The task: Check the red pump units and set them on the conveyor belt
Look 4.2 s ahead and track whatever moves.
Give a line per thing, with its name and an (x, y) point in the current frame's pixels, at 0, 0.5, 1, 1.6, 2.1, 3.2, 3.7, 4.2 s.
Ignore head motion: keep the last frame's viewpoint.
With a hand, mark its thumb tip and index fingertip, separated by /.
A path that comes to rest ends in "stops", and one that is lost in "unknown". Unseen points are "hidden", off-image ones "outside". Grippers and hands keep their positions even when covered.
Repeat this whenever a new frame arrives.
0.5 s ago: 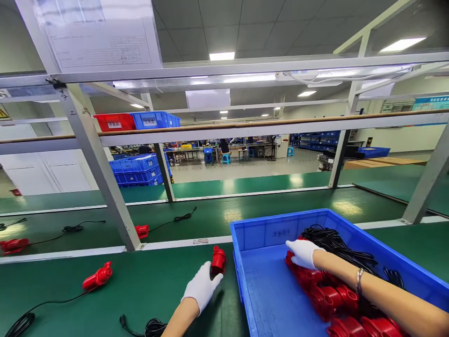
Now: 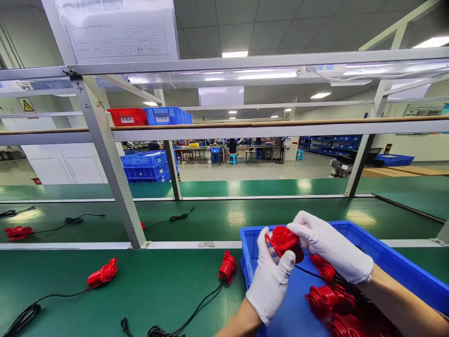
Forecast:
red pump with black cord: hidden (240, 224) (256, 232) (256, 213) (256, 173) (169, 212) stops
red pump with black cord: hidden hidden hidden hidden hidden (311, 286) (266, 215) (239, 223)
left hand: (285, 246)/(271, 227) (242, 227)/(280, 236) (251, 241)/(268, 231) (261, 270)/(234, 211) (179, 225)/(186, 205) (243, 242)/(254, 229) (277, 241)/(267, 222) (247, 227)/(266, 225)
right hand: (287, 220)/(298, 232) (279, 232)/(282, 251) (289, 246)/(289, 267) (299, 247)/(299, 247) (273, 179)/(281, 180) (325, 308)/(314, 295) (285, 225)/(291, 232) (268, 254)/(269, 232)

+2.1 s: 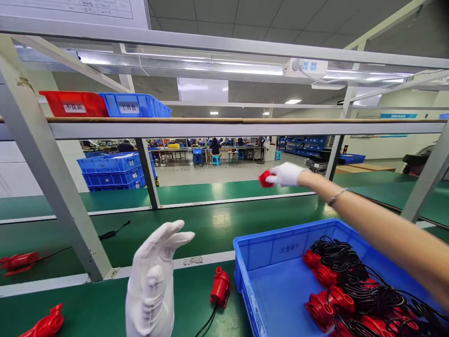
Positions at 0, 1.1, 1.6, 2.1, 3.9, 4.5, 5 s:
red pump with black cord: (267, 179) (137, 243) stops
red pump with black cord: hidden (334, 315) hidden hidden (324, 150) (272, 223) (272, 223)
red pump with black cord: hidden hidden hidden hidden (339, 294) (339, 294) (339, 305)
left hand: (154, 268)/(166, 228) (251, 274)/(262, 251) (289, 262)/(268, 234) (249, 246)/(269, 239) (185, 250)/(185, 218) (194, 245)/(190, 219) (238, 264)/(239, 236)
right hand: (267, 181)/(274, 183) (332, 321)/(317, 306) (293, 238)/(299, 245) (278, 279)/(273, 246) (334, 139)/(331, 155) (271, 216)/(274, 215) outside/(344, 333)

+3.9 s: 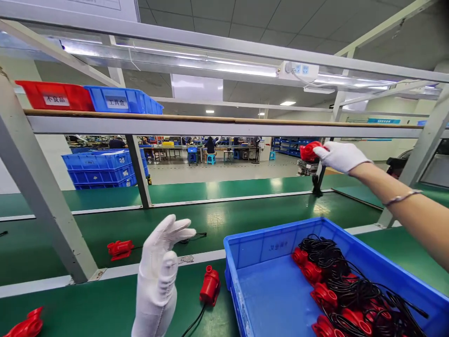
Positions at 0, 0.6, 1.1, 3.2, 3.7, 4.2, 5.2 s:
red pump with black cord: (310, 152) (163, 235) stops
red pump with black cord: (325, 296) (325, 296) (321, 299) (255, 288) (290, 307) hidden (290, 208)
left hand: (170, 250)/(172, 218) (181, 245)/(178, 219) (224, 263)/(227, 235) (242, 251)/(270, 255) (289, 308)/(261, 261) (275, 288)/(265, 246) (217, 247)/(221, 230)
right hand: (322, 142)/(319, 156) (262, 215)/(265, 215) outside/(326, 326) (271, 294)/(275, 294) (289, 290)/(286, 290) (300, 250)/(285, 279) (288, 208)/(291, 206)

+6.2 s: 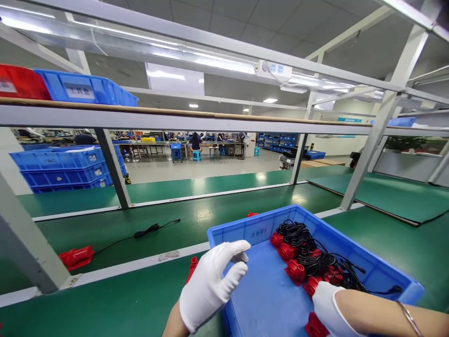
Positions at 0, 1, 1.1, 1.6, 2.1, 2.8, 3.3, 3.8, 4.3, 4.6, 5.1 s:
red pump with black cord: (314, 287) (235, 246) (236, 247) (234, 251) (226, 270) (233, 263) (251, 270) (256, 225) (282, 156) (270, 202) (257, 212)
left hand: (244, 266)/(249, 248) (226, 240)/(232, 233) (227, 241)/(232, 233) (217, 240)/(230, 232) (213, 238)/(238, 239) (217, 248)/(233, 229) (262, 294)/(249, 264) (254, 272)/(237, 227) (252, 264)/(251, 251) (251, 269)/(250, 255) (248, 262)/(250, 250)
right hand: outside/(341, 328) (246, 256)/(247, 252) (245, 260)/(247, 253) (249, 266)/(245, 255) (256, 274)/(250, 276) (257, 271)/(257, 285) (263, 281)/(253, 275) (270, 212)/(266, 235) (283, 157)/(286, 159) (265, 200)/(268, 199) (263, 202)/(265, 200)

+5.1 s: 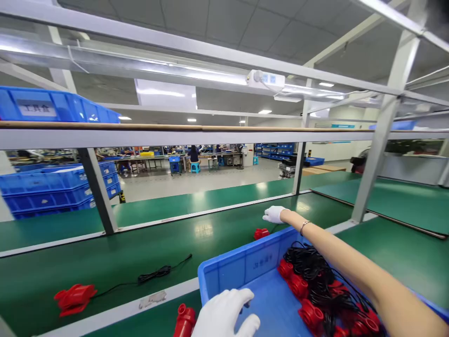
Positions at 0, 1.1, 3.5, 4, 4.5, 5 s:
red pump with black cord: (311, 315) (290, 301) (236, 302) (237, 302) (239, 309) (231, 333)
right hand: (267, 221)/(269, 218) (292, 293)/(306, 296) outside/(243, 317) outside/(242, 315) outside/(241, 313) outside

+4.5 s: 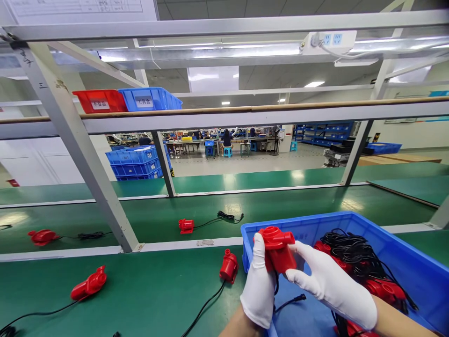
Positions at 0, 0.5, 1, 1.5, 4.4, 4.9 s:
red pump with black cord: (278, 250) (273, 259) (290, 257) (282, 250) (231, 224) (231, 224)
red pump with black cord: hidden hidden hidden hidden (384, 317) (363, 289)
left hand: (254, 232)/(280, 231) (251, 234)/(288, 243) (302, 284)/(280, 238) (293, 278)/(264, 221) unknown
right hand: (283, 272)/(278, 256) (289, 278)/(281, 273) (303, 271)/(295, 270) (298, 251)/(294, 263) unknown

